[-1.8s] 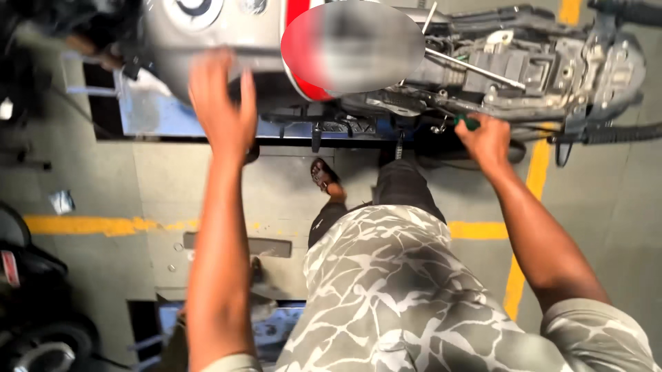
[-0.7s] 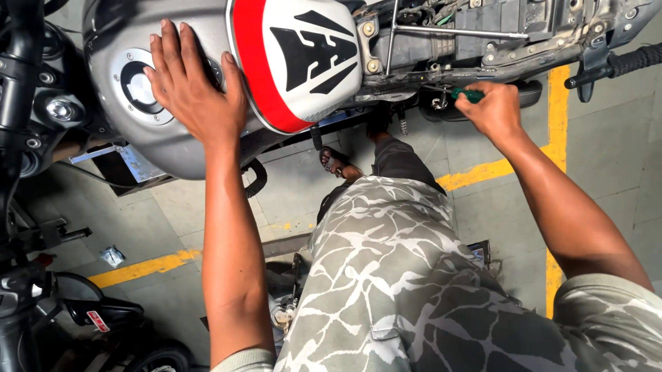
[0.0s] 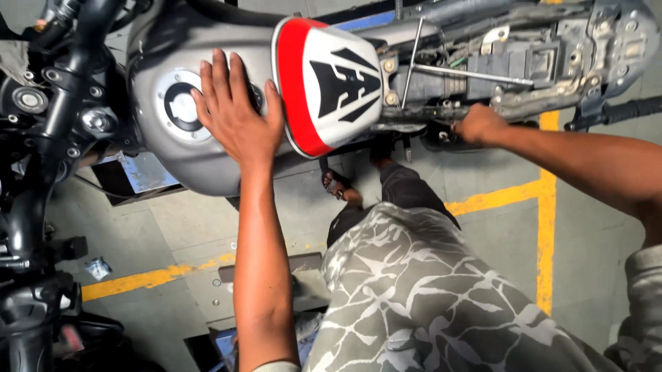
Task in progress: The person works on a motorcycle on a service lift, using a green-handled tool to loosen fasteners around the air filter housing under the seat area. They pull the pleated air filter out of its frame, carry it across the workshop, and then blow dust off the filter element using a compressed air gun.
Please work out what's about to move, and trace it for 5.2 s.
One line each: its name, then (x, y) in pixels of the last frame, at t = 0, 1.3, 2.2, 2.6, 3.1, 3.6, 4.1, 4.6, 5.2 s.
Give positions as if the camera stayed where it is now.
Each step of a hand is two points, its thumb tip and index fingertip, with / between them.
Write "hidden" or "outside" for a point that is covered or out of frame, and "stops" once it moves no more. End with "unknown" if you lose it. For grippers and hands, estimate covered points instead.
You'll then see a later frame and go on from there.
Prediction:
green-handled screwdriver: (456, 126) (448, 130) (451, 140) (459, 139) (465, 155) (471, 144) (458, 138) (459, 137) (462, 133)
left hand: (270, 84)/(234, 54) (415, 136)/(411, 132) (416, 125)/(409, 125) (415, 128)/(410, 125) (412, 134)/(405, 133) (415, 136)/(406, 137) (417, 131)/(413, 127) stops
right hand: (454, 124)/(461, 129) (457, 137)/(463, 131) (444, 145)/(454, 135) (465, 153)/(466, 141) (469, 165)/(463, 146) (474, 155)/(471, 145) (464, 148)/(465, 136) (463, 148)/(467, 136) (464, 143)/(471, 121)

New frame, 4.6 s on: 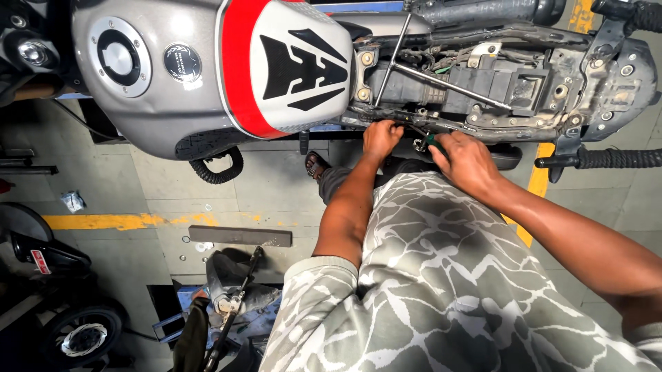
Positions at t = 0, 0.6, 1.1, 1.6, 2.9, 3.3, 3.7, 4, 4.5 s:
green-handled screwdriver: (429, 138) (432, 135) (429, 133) (424, 134) (445, 134) (492, 70) (461, 59) (460, 63) (451, 67)
right hand: (431, 150)/(438, 139) (433, 146)/(444, 124) (442, 157)/(424, 131) (437, 153)/(428, 140) (446, 149)/(449, 133) (494, 77)/(507, 69) (461, 64)/(469, 53) (461, 70)/(467, 62) (452, 78)/(456, 66)

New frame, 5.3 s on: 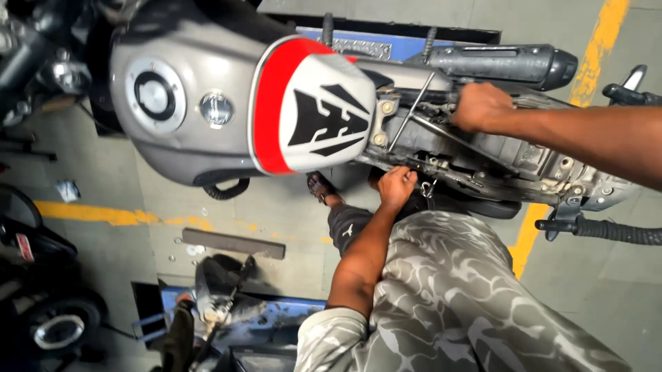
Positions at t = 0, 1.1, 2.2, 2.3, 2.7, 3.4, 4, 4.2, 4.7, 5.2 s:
left hand: (414, 172)/(409, 175) (427, 181)/(425, 177) (312, 62)/(286, 40) (313, 65)/(287, 42) (313, 63)/(287, 39) (310, 62)/(283, 40) (310, 64)/(284, 42) (312, 64)/(286, 43) (313, 66)/(291, 45) (316, 66)/(292, 45)
right hand: (454, 117)/(471, 115) (472, 140)/(477, 129) (466, 150)/(465, 140) (467, 136)/(470, 136) (465, 138)/(473, 139) (461, 134)/(468, 136) (461, 139)/(472, 135) (470, 151)/(472, 133) (474, 131)/(484, 123) (473, 146)/(470, 138)

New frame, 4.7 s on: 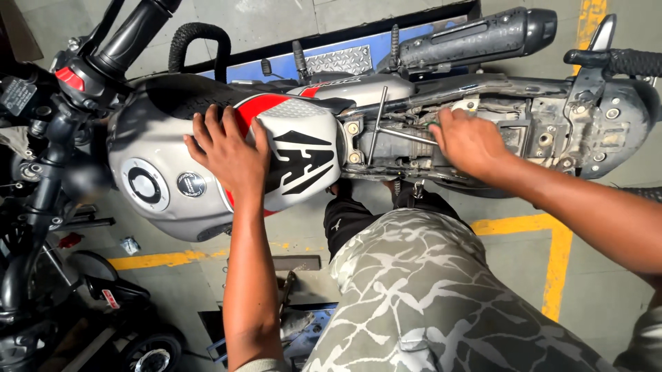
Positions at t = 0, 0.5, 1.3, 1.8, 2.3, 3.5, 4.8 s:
left hand: (254, 121)/(229, 109) (257, 121)/(231, 109) (256, 123)/(230, 113) (256, 125)/(230, 114) (256, 124)/(230, 112) (415, 142)/(416, 121) (403, 145)/(402, 125)
right hand: (428, 132)/(439, 120) (430, 147)/(428, 139) (443, 155)/(432, 146) (431, 146)/(431, 125) (442, 145)/(447, 134) (433, 148)/(426, 135) (426, 155)/(427, 142)

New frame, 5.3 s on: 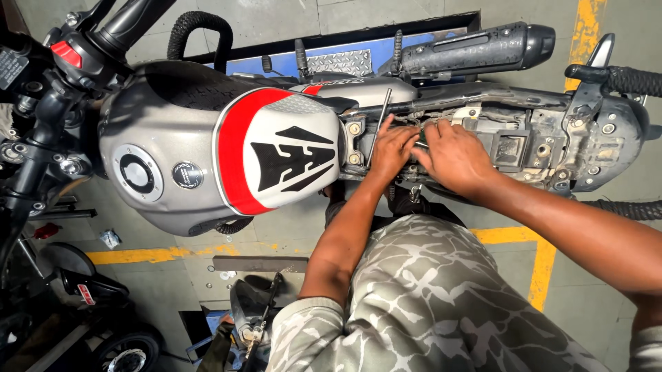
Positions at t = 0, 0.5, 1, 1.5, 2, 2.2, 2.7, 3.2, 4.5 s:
green-handled screwdriver: (422, 138) (417, 146) (422, 141) (427, 136) (432, 131) (404, 116) (325, 162) (348, 145) (574, 90)
steel T-handle socket wrench: (420, 145) (420, 145) (420, 145) (420, 145) (420, 145) (442, 149) (440, 125) (565, 115) (565, 110)
left hand: (415, 138)/(419, 128) (412, 140)/(417, 128) (409, 140)/(420, 124) (411, 135)/(418, 125) (413, 137)/(422, 120) (397, 134)/(397, 123) (336, 181)/(340, 177) (352, 169)/(354, 162) (369, 191)/(366, 179)
right hand: (420, 155)/(428, 131) (420, 159)/(424, 141) (430, 154)/(419, 138) (422, 159)/(418, 137) (444, 150)/(449, 120) (441, 147)/(444, 126) (438, 126)/(439, 119) (553, 124)/(563, 115) (515, 130)/(542, 109)

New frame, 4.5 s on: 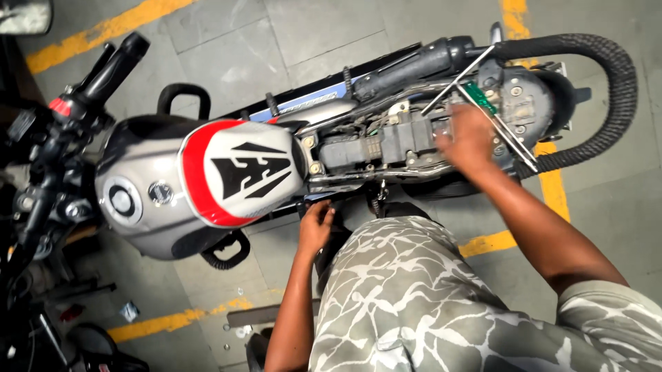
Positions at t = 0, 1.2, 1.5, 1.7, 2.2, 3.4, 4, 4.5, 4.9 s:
black plastic air filter cover: (399, 142) (386, 139) (385, 126) (426, 119) (477, 109) (470, 92) stops
left hand: (332, 210)/(328, 201) (217, 164)/(202, 153) (184, 142)/(159, 133) (188, 146)/(165, 138) (188, 141)/(167, 135) (193, 136)/(171, 128) (195, 133)/(173, 124) (332, 167)/(326, 178) (369, 168)/(366, 166)
right hand: (439, 134)/(453, 113) (391, 162)/(384, 126) (393, 153)/(387, 107) (442, 148)/(430, 93) (468, 141)/(491, 79) (390, 136)/(397, 121) (392, 129)/(393, 127) (386, 129)/(397, 133) (393, 125)/(398, 127)

